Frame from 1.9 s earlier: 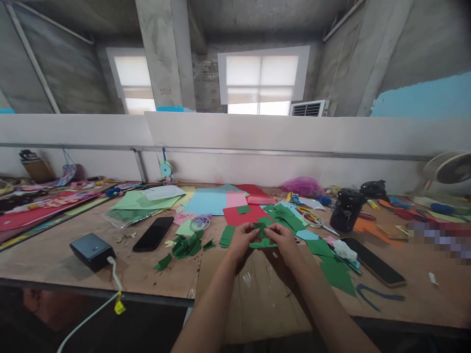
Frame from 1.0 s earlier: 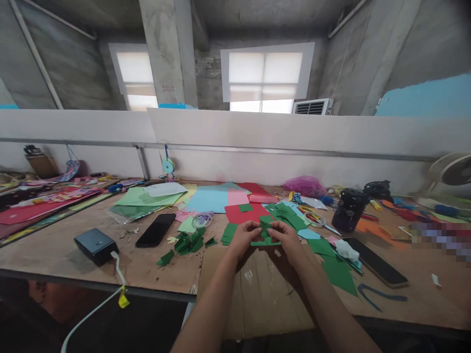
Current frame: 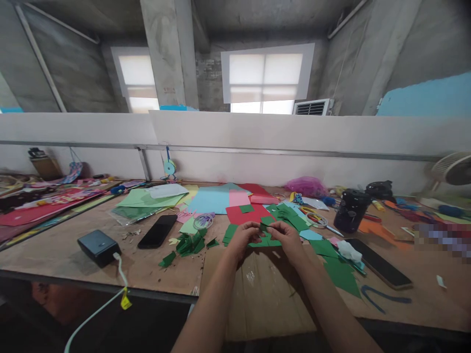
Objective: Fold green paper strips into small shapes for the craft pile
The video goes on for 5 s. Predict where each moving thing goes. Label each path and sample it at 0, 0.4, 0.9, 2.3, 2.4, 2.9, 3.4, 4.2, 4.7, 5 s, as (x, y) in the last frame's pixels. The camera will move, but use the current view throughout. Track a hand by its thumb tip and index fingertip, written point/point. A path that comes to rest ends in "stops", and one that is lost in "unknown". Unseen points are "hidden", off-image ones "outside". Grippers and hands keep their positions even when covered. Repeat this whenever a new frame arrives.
left hand: (261, 231)/(261, 229) (266, 229)/(262, 231) (266, 228)/(261, 230) (268, 230)/(265, 227) (269, 231)/(264, 230) (267, 227)/(264, 233) (265, 226)/(260, 231) (267, 226)/(263, 234) (268, 229)/(263, 237) (256, 221)/(252, 229)

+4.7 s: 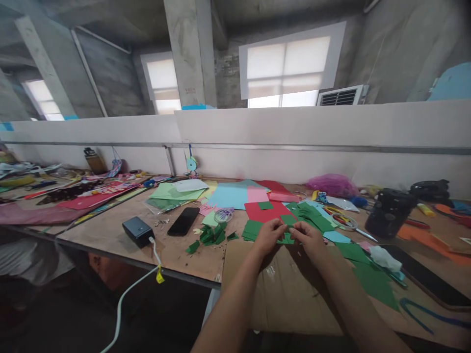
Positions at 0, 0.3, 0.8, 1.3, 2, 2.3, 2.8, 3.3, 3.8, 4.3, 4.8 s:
small folded green paper piece: (287, 230) (284, 228) (283, 240) (283, 241) (282, 243) (282, 243) (282, 243) (281, 242) (281, 242) (281, 242) (288, 235)
pile of green paper scraps: (211, 235) (211, 235) (211, 235) (209, 238) (211, 237) (208, 238) (212, 237) (213, 234) (211, 237) (212, 234) (192, 239)
left hand: (290, 226)/(283, 233) (277, 217)/(272, 225) (200, 229)/(197, 240) (198, 249)/(196, 241) (204, 243)/(204, 242) (188, 247)/(191, 245) (207, 237)/(212, 233) (221, 240)/(217, 234) (206, 245)/(206, 242) (218, 238)/(219, 234) (229, 232)/(235, 224)
right hand: (289, 227)/(294, 234) (285, 229)/(285, 231) (282, 239)/(283, 242) (281, 242)/(284, 245) (281, 242)/(284, 246) (281, 242)/(284, 246) (281, 242)/(284, 246) (281, 241)/(284, 246) (281, 242)/(284, 246) (281, 241)/(284, 246) (288, 233)/(288, 233)

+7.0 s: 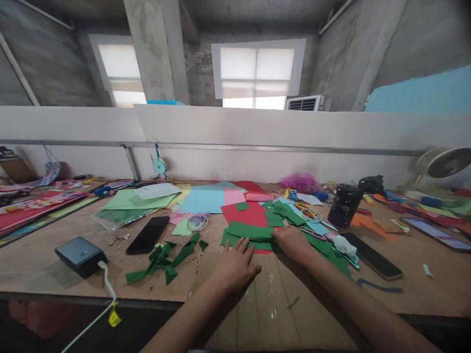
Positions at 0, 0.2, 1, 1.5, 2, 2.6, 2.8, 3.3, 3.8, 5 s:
long green paper sheet: (252, 232) (256, 226) (255, 224) (251, 224) (250, 222) (249, 223) (249, 223) (249, 224) (244, 219) (262, 231)
left hand: (263, 267)/(257, 247) (263, 271)/(258, 250) (258, 221)/(259, 234) (258, 227)/(261, 226) (252, 223)/(256, 223) (250, 222)/(256, 223) (255, 226)/(258, 226) (254, 224)/(260, 229) (248, 222)/(256, 223) (230, 213)/(244, 211)
right hand: (279, 239)/(274, 240) (279, 233)/(276, 232) (272, 228)/(266, 228) (272, 233)/(269, 224) (273, 235)/(272, 234) (273, 235)/(273, 234) (273, 235)/(273, 235) (276, 233)/(272, 230) (276, 246)/(265, 233) (292, 229)/(292, 228)

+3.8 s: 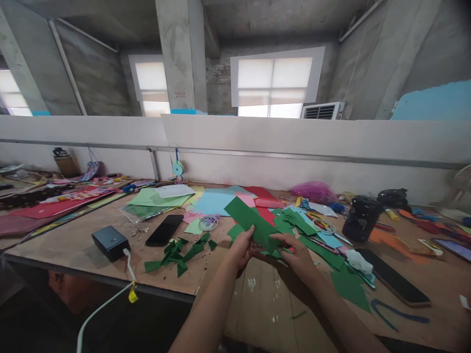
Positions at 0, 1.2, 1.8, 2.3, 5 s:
long green paper sheet: (252, 223) (270, 236) (278, 251) (273, 243) (274, 250)
small red-handled snips: hidden hidden hidden (313, 242) (281, 231)
left hand: (256, 226)/(263, 227) (239, 215)/(252, 214) (281, 237)/(282, 234) (268, 230)/(265, 228) (270, 235)/(268, 229)
right hand: (283, 252)/(272, 238) (300, 236)/(300, 236) (290, 218)/(287, 214) (322, 248)/(315, 243) (284, 234)/(279, 232)

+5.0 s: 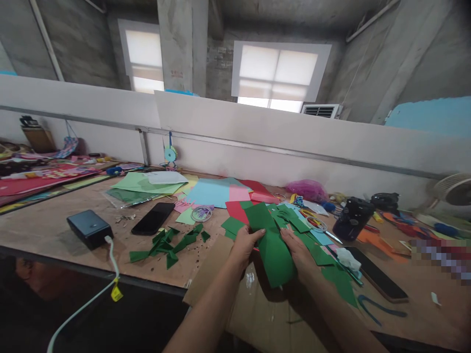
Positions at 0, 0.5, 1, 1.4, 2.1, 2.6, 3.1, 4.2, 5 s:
long green paper sheet: (271, 245) (272, 246) (273, 246) (273, 246) (274, 248) (276, 249) (277, 250) (278, 253) (279, 255)
left hand: (269, 230)/(265, 224) (269, 231)/(265, 224) (269, 231)/(267, 225) (269, 232)/(267, 225) (272, 233)/(268, 226) (272, 234)/(269, 228) (272, 234)/(270, 228) (277, 238)/(273, 230) (278, 241)/(275, 232)

